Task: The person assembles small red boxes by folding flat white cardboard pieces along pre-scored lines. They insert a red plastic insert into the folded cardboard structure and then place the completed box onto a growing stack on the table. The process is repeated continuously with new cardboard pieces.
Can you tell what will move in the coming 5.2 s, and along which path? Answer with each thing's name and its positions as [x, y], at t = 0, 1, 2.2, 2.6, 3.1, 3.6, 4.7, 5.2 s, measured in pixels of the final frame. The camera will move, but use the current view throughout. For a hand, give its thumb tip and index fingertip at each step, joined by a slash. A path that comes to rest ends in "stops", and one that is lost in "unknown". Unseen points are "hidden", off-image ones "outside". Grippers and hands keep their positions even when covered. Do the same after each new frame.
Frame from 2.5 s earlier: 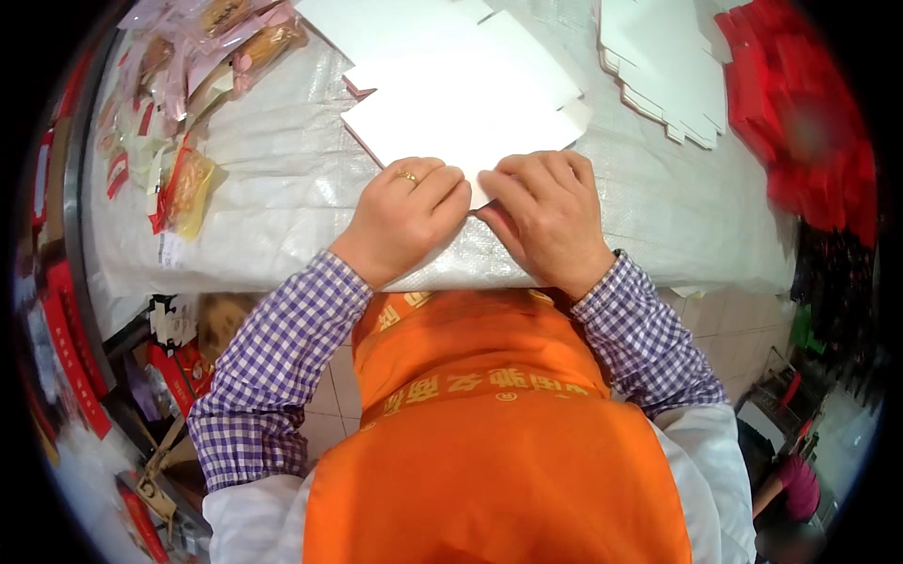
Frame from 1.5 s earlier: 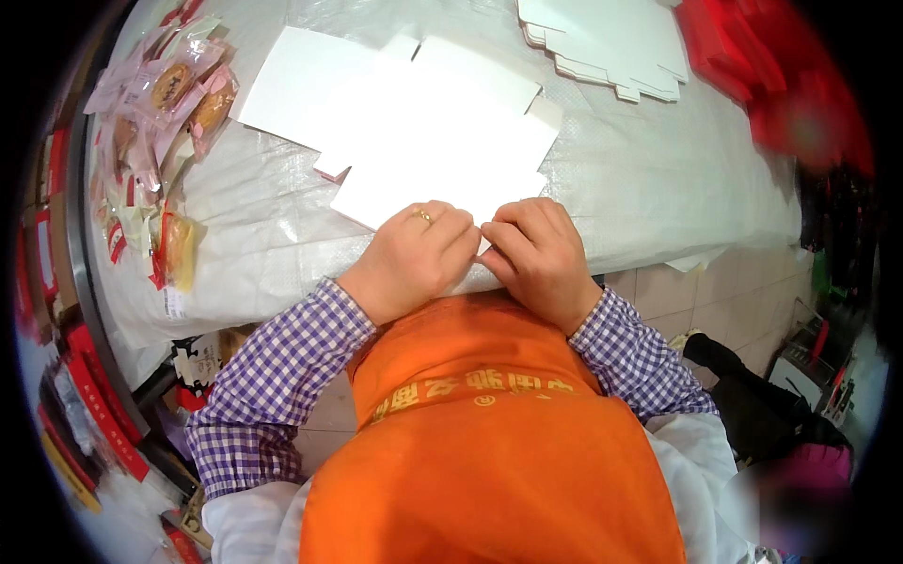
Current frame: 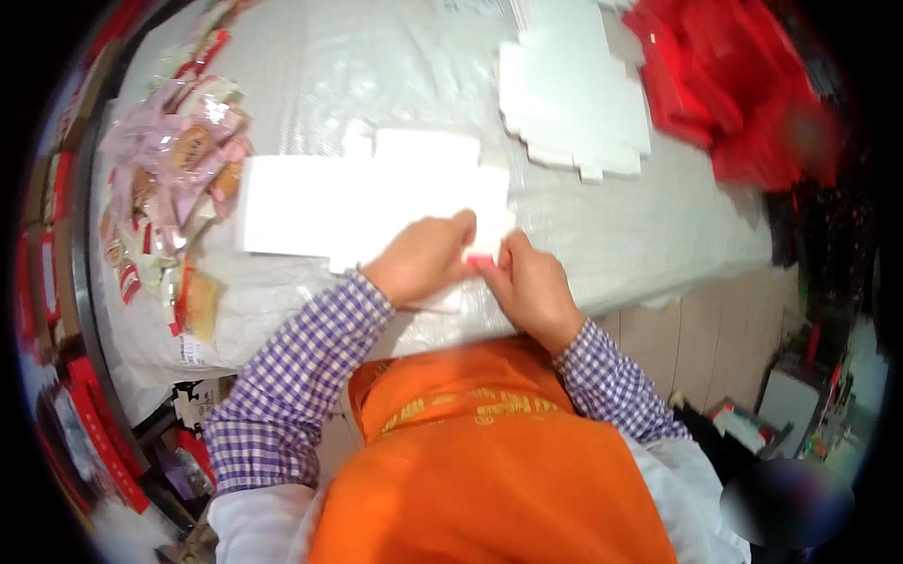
stack of flat white box blanks: [388, 197] [350, 200] [347, 142] [349, 152] stops
red and white folding cardboard box: hidden hidden [353, 146] [351, 149] [350, 150] [350, 150] [348, 248] [368, 240]
left hand: [477, 266]/[462, 242] [370, 353]/[386, 344] [333, 277]/[321, 249] [335, 278]/[323, 251] [335, 280]/[323, 253] [336, 279]/[323, 253] [393, 351]/[406, 333] [398, 353]/[394, 332]
right hand: [479, 264]/[507, 260] [369, 46]/[353, 5] [408, 248]/[399, 204] [414, 256]/[398, 210] [418, 255]/[399, 214] [410, 239]/[401, 223] [425, 175]/[423, 143] [391, 149]/[387, 132]

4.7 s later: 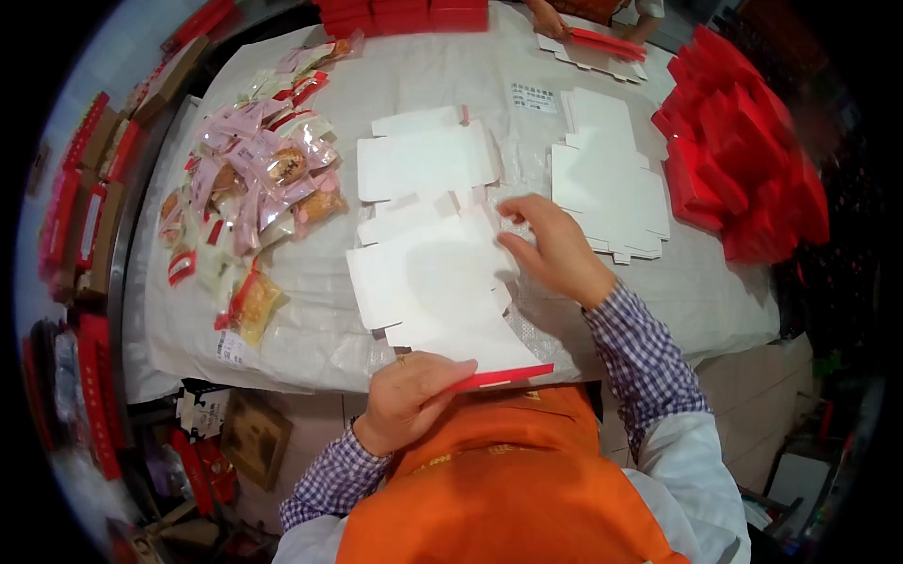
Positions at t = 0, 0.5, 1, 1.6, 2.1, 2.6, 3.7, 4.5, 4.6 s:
red and white folding cardboard box: [437, 285] [437, 291] [473, 349] [485, 367] stops
left hand: [451, 386]/[473, 365] [453, 390]/[458, 367] [446, 363]/[442, 334] [471, 377]/[463, 351] [467, 370]/[462, 348] [465, 378]/[459, 353] [455, 367]/[475, 365] stops
right hand: [498, 242]/[499, 215] [463, 218]/[460, 202] [515, 276]/[505, 268] [482, 307]/[473, 301] [491, 323]/[476, 311] [498, 341]/[483, 331] [505, 345]/[491, 340] [536, 353]/[489, 352] [541, 356]/[488, 357]

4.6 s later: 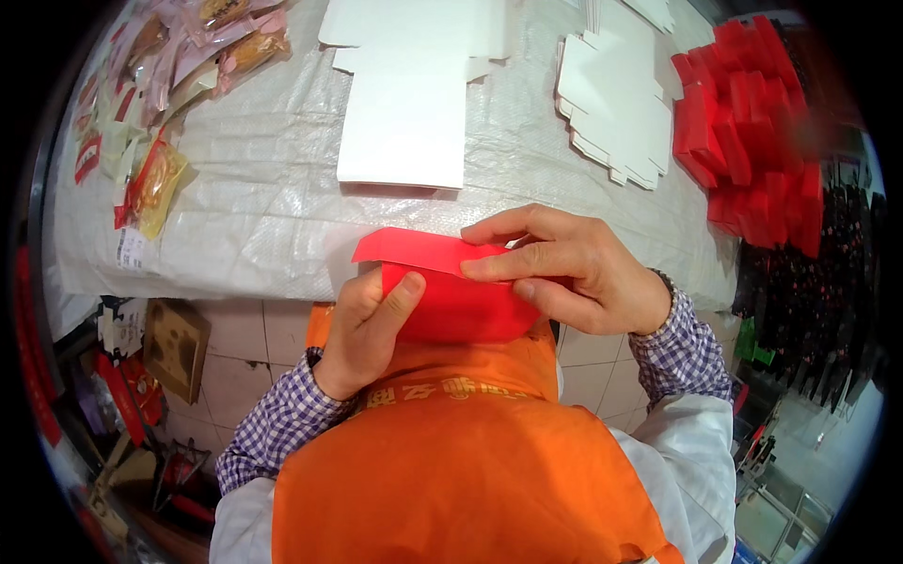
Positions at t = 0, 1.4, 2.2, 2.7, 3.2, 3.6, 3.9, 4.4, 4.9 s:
red and white folding cardboard box: [454, 288] [450, 229] [489, 308] [507, 323] [522, 330] stops
left hand: [412, 272]/[435, 278] [380, 234]/[355, 167] [390, 310]/[417, 280] [428, 275]/[429, 252] [463, 307]/[455, 261] [436, 265]/[469, 253] [439, 293]/[490, 270] [493, 308]/[511, 270] [490, 304]/[505, 278]
right hand: [536, 276]/[469, 269] [525, 216]/[530, 137] [562, 257]/[548, 261] [587, 246]/[584, 206] [591, 267]/[576, 246] [579, 293]/[552, 268] [581, 300]/[542, 277] [569, 315]/[553, 290] [571, 317]/[540, 290]

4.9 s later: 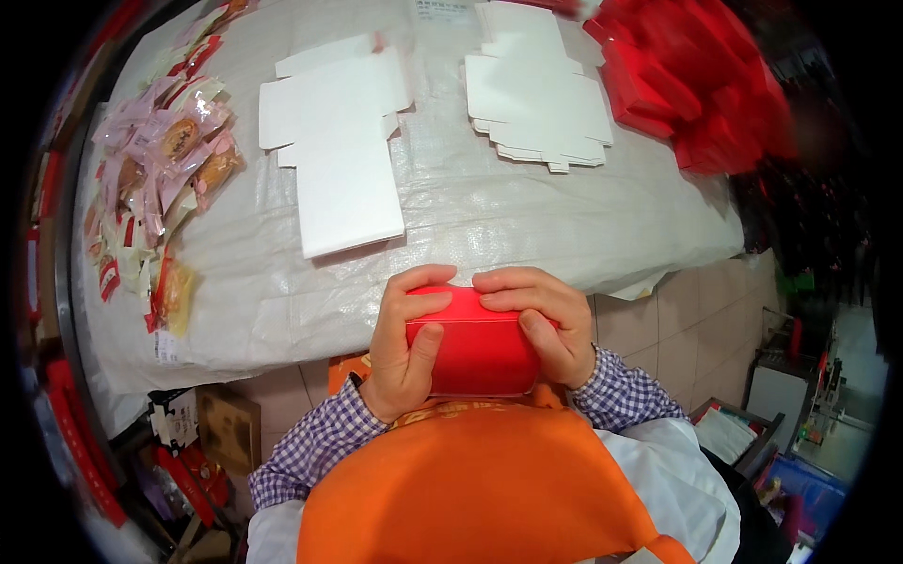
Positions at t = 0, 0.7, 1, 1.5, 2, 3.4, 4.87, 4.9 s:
red and white folding cardboard box: [473, 343] [456, 342] [473, 284] [363, 211] [428, 319] [302, 364] [418, 342] [423, 343]
pastry in yellow and red wrapper: [174, 293] [174, 293] [174, 293] [174, 293] [174, 293] [174, 293] [360, 284] [375, 287]
left hand: [439, 324]/[447, 299] [419, 306]/[428, 293] [371, 233]/[374, 182] [345, 263]/[303, 224] [394, 351]/[361, 283] [261, 399]/[285, 401] [347, 314]/[349, 290] [353, 316]/[353, 289]
right hand: [523, 315]/[487, 300] [489, 316]/[459, 291] [528, 234]/[503, 204] [417, 252]/[425, 197] [462, 228]/[452, 235] [209, 248]/[228, 225] [432, 279]/[388, 222] [436, 285]/[394, 235]

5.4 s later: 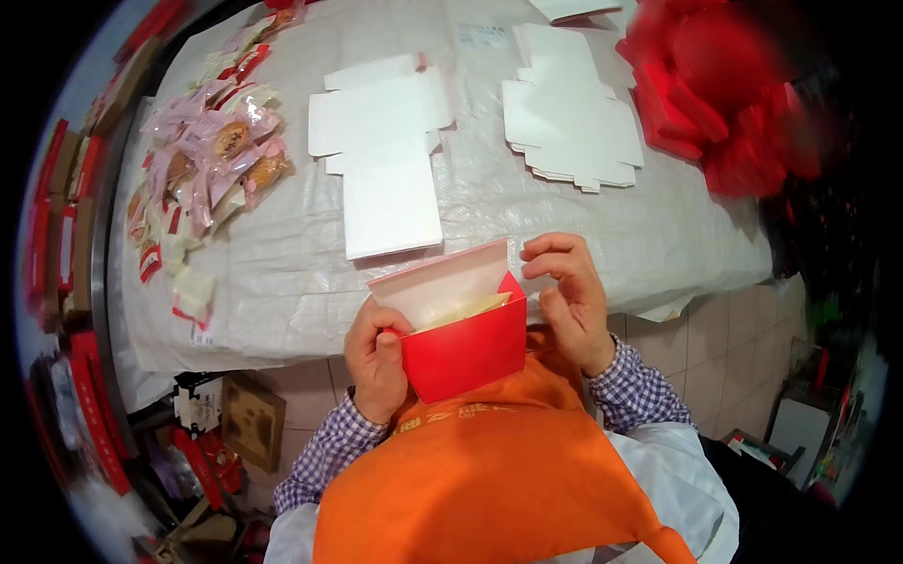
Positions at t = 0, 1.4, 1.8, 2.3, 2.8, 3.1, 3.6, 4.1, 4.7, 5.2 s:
red and white folding cardboard box: [459, 338] [474, 333] [476, 332] [478, 333] [478, 330] [473, 331] [449, 304] [508, 248] [648, 171] [655, 137]
left hand: [390, 336]/[406, 320] [419, 320]/[429, 300] [424, 326]/[438, 302] [434, 345]/[446, 306] [449, 359]/[454, 299] [447, 349]/[451, 315] [397, 282]/[390, 259] [429, 211]/[419, 171] [425, 271]/[414, 231] [434, 282]/[428, 246]
right hand: [536, 290]/[528, 271] [520, 302]/[500, 287] [525, 303]/[494, 294] [528, 310]/[492, 299] [532, 311]/[493, 297] [521, 323]/[486, 310] [459, 281]/[477, 215] [532, 242]/[534, 202] [664, 184]/[650, 173] [676, 159]/[661, 143]

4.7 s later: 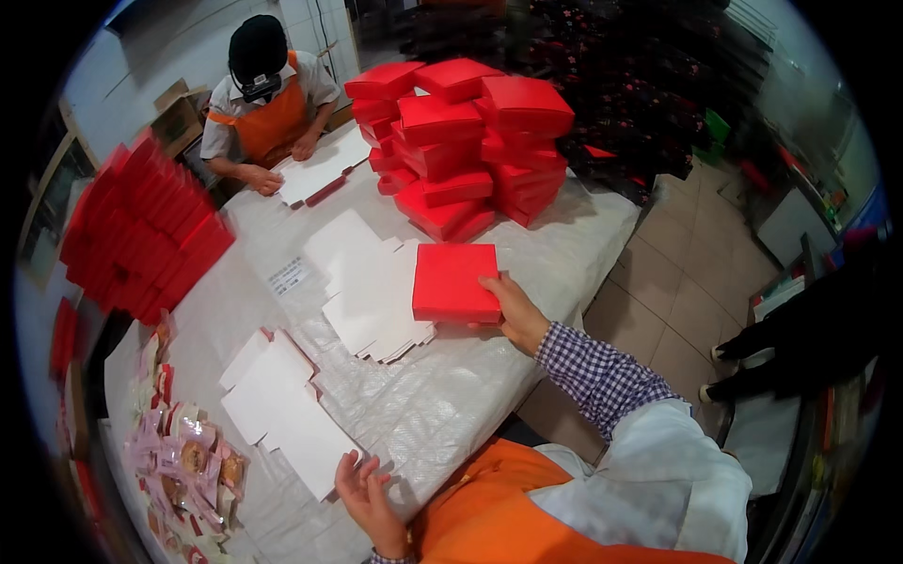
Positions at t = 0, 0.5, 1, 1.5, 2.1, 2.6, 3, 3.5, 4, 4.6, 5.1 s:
red and white folding cardboard box: [456, 282] [436, 258] [505, 238] [488, 254] stops
red and white folding cardboard box: hidden hidden hidden [288, 409] [288, 409] [288, 410] [283, 408] [297, 461] [308, 458] [345, 456] [358, 452]
left hand: [372, 474]/[347, 453] [385, 475]/[364, 455] [387, 476]/[377, 459] [346, 491]/[307, 473] [346, 488]/[310, 469] [345, 486]/[309, 468] [341, 486]/[303, 470] [350, 506]/[331, 490] [366, 500]/[358, 490] [424, 515]/[419, 505] [423, 513]/[416, 504]
right hand: [480, 273]/[470, 270] [468, 250]/[454, 246] [528, 256]/[524, 257] [388, 447]/[344, 412] [370, 464]/[325, 432] [364, 459]/[327, 432] [350, 452]/[341, 445] [367, 462]/[367, 454] [391, 463]/[376, 455] [372, 430]/[359, 415] [333, 391]/[319, 380]

